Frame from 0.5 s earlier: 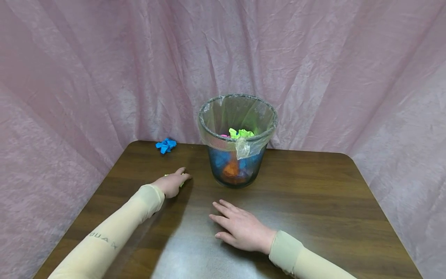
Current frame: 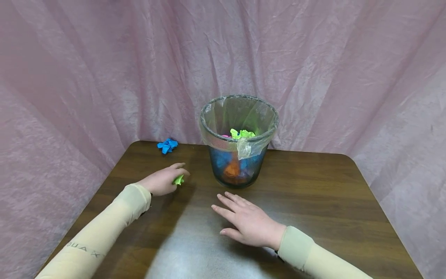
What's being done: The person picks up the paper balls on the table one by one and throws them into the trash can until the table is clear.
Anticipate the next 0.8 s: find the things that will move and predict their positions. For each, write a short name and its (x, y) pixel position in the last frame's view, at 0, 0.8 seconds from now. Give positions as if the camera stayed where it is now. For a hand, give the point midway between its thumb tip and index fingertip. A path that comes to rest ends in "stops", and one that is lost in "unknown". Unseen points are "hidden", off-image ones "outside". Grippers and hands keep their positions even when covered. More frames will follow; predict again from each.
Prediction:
green crumpled paper ball: (178, 180) (180, 149)
left hand: (180, 179) (185, 152)
right hand: (215, 219) (238, 208)

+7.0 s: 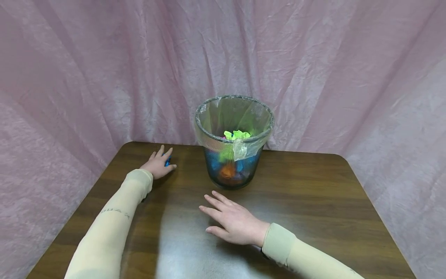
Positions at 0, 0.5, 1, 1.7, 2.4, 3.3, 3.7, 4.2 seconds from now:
blue crumpled paper ball: (166, 162) (165, 162) (169, 173) (180, 190) (197, 204) (211, 208) (213, 197) (217, 175)
left hand: (172, 156) (168, 167) (169, 177) (181, 193) (197, 210) (210, 215) (213, 206) (215, 183)

